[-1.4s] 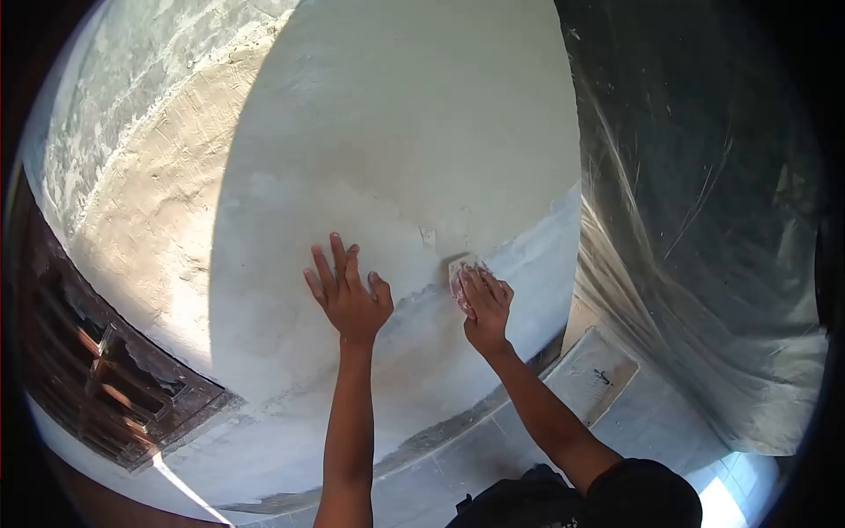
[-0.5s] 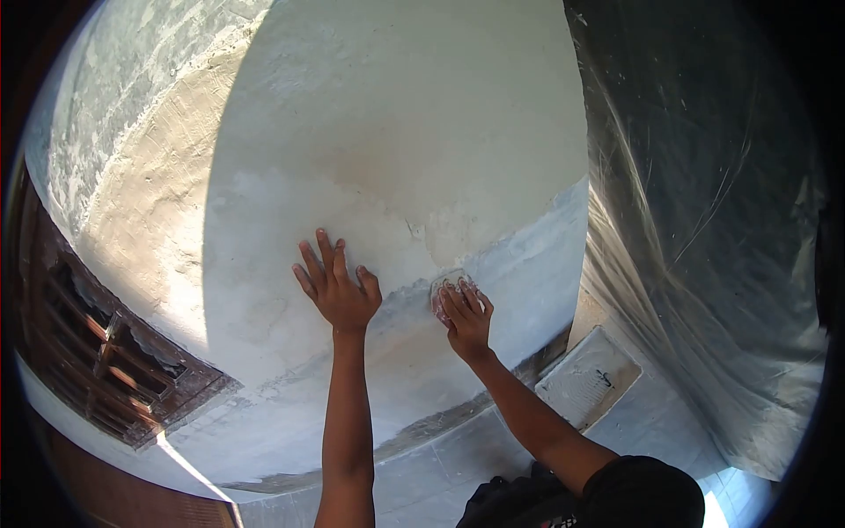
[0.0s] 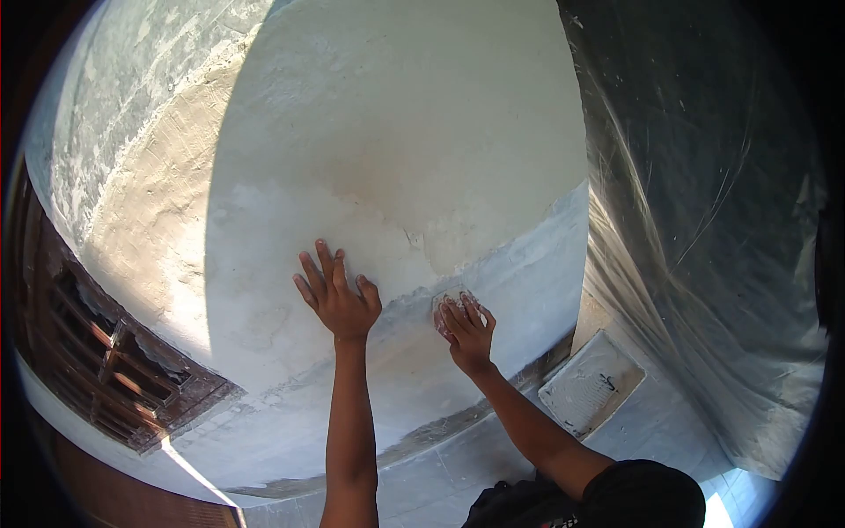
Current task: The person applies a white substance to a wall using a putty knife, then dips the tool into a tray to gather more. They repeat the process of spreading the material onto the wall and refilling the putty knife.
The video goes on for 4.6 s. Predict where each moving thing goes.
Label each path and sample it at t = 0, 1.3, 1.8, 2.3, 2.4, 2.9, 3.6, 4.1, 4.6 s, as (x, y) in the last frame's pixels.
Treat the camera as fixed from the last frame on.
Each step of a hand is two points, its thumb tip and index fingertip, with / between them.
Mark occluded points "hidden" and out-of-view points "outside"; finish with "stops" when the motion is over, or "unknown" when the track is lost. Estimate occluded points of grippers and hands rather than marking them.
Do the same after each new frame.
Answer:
plaster-covered red putty knife: (449, 312) (465, 244) (461, 255) (466, 279) (472, 236) (460, 243) (433, 248) (466, 240) (469, 321)
right hand: (458, 327)/(446, 306) (465, 275)/(454, 247) (466, 284)/(456, 259) (475, 305)/(461, 280) (474, 265)/(465, 237) (470, 274)/(454, 245) (446, 276)/(423, 251) (469, 272)/(459, 247) (472, 339)/(459, 321)

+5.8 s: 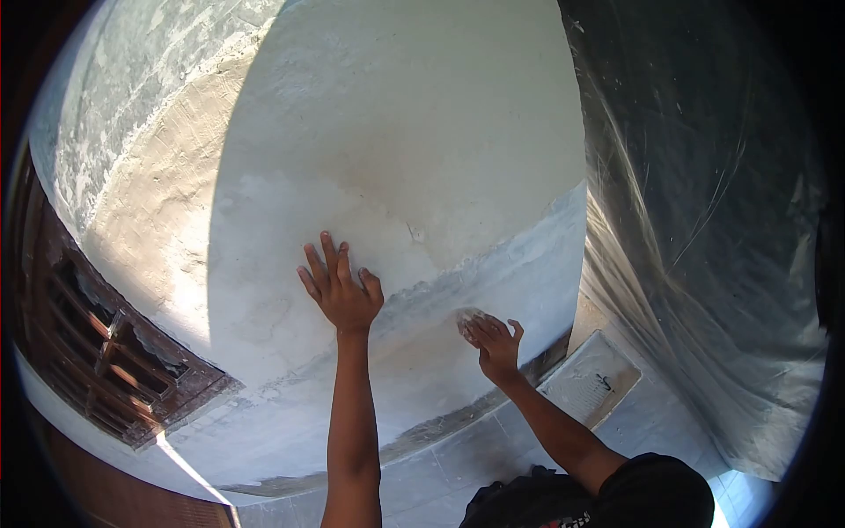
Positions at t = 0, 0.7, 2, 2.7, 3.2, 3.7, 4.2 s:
plaster-covered red putty knife: (470, 323) (477, 299) (470, 298) (508, 358) (572, 397) (610, 407) (598, 415)
right hand: (480, 338)/(469, 324) (488, 318)/(477, 300) (482, 315)/(474, 299) (513, 359)/(511, 354) (578, 396)/(578, 394) (612, 408)/(610, 408) (609, 420)/(597, 413)

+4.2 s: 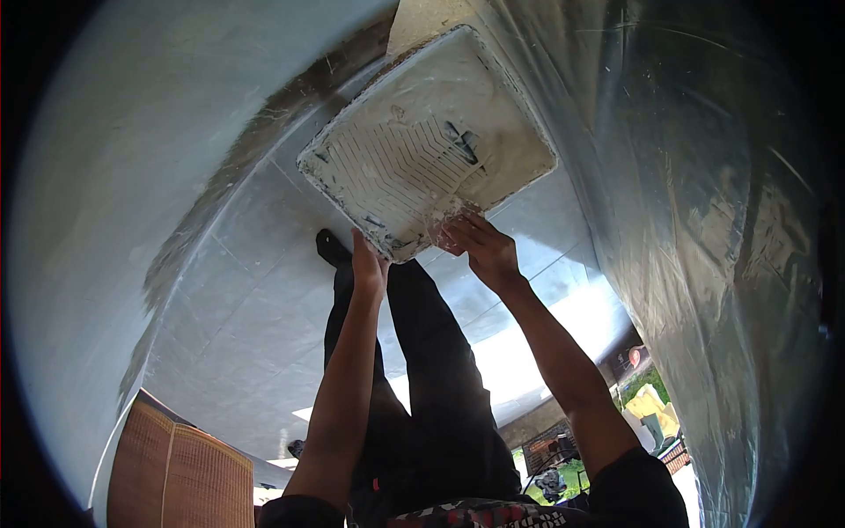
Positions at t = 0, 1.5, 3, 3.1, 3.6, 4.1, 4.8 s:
plaster-covered red putty knife: (450, 227) (453, 172) hidden hidden hidden hidden hidden
plaster-coated paint tray: (426, 148) (423, 149) (446, 181) stops
right hand: (473, 240)/(449, 226) (445, 198)/(451, 181) unknown

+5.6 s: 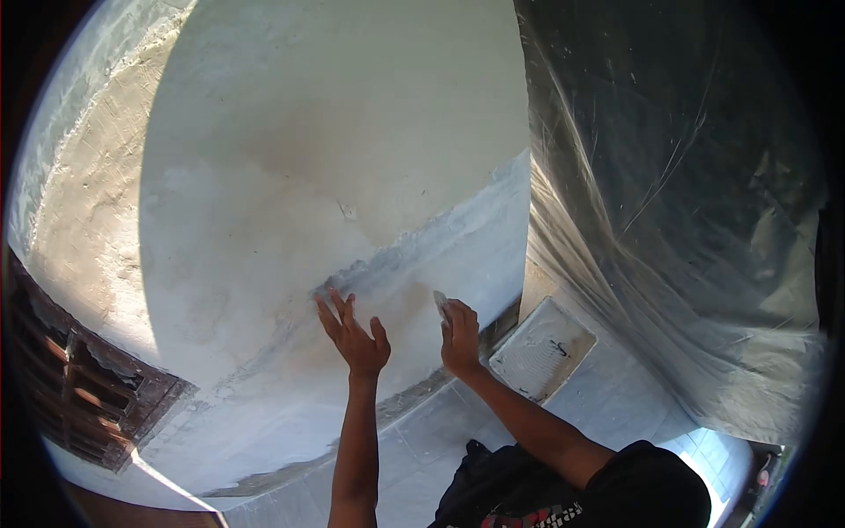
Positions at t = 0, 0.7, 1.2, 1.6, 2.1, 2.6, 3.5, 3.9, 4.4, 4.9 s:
plaster-covered red putty knife: (441, 306) (571, 361) (583, 371) (580, 365) (579, 364) (580, 363) (580, 362) (580, 363) (581, 363) (579, 382)
left hand: (373, 316)/(348, 295) (522, 403)/(501, 399) (516, 388)/(509, 393) (506, 384)/(514, 385) stops
right hand: (444, 323)/(445, 303) (572, 363)/(573, 357) (582, 378)/(585, 365) (581, 377)/(582, 356) (579, 373)/(581, 357) (574, 374)/(582, 356) (574, 372)/(582, 355) (577, 374)/(583, 355) (572, 375)/(583, 356) (571, 390)/(582, 371)

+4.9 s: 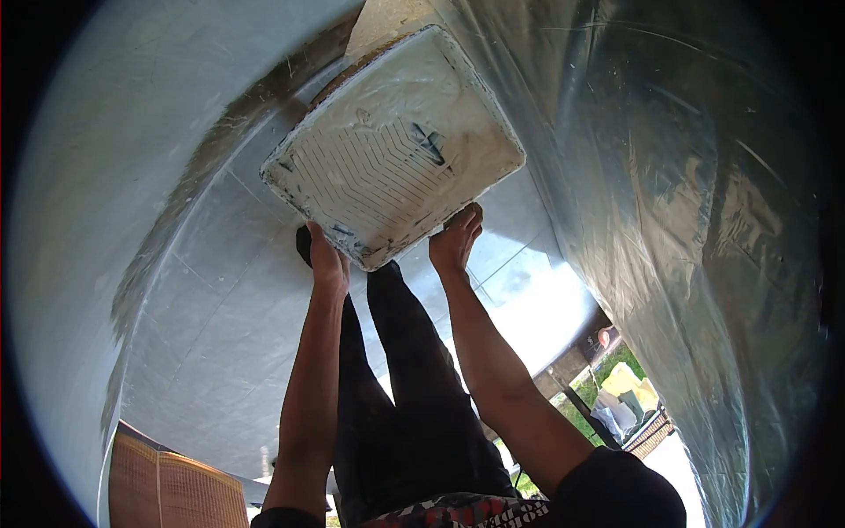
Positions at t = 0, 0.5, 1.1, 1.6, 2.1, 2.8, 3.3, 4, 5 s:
plaster-covered red putty knife: (458, 218) (488, 232) (483, 213) (475, 208) (467, 204) (453, 238) (525, 215) (489, 181) (462, 135)
right hand: (440, 225)/(468, 199) (483, 254)/(481, 219) (493, 211)/(479, 198) (494, 200)/(484, 188) (485, 183)/(473, 189) (471, 229)/(461, 224) (524, 221)/(525, 211) (500, 180)/(486, 189) (480, 142)/(461, 130)

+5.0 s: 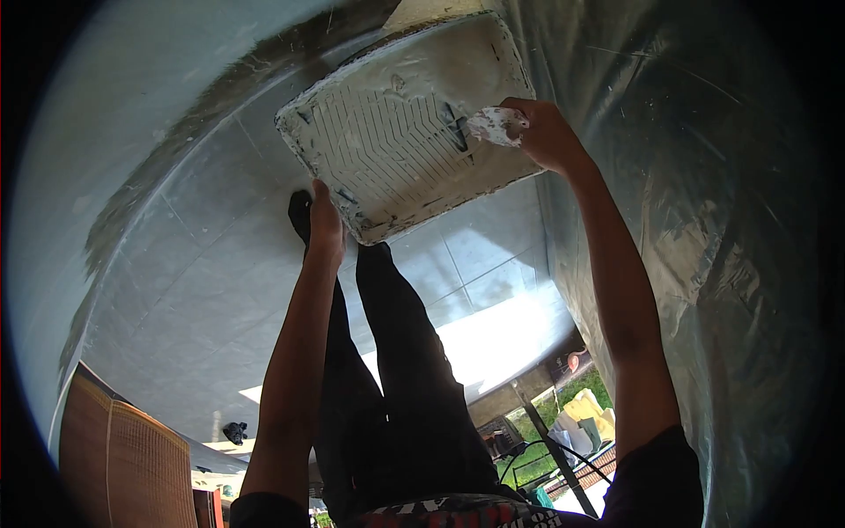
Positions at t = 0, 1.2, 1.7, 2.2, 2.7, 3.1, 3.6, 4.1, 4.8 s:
plaster-covered red putty knife: (495, 125) (425, 145) (433, 116) (387, 169) (484, 196) (600, 303) hidden hidden hidden
plaster-coated paint tray: (413, 128) (418, 126) (415, 126) (418, 123) (436, 136) stops
left hand: (317, 178)/(334, 171) (317, 177)/(342, 173) (315, 179)/(341, 175) (318, 176)/(343, 171) (309, 192)/(308, 189) unknown
right hand: (512, 137)/(495, 120) (430, 162)/(425, 136) (437, 139)/(435, 110) (398, 187)/(395, 157) (488, 209)/(487, 180) (630, 325)/(621, 234) unknown

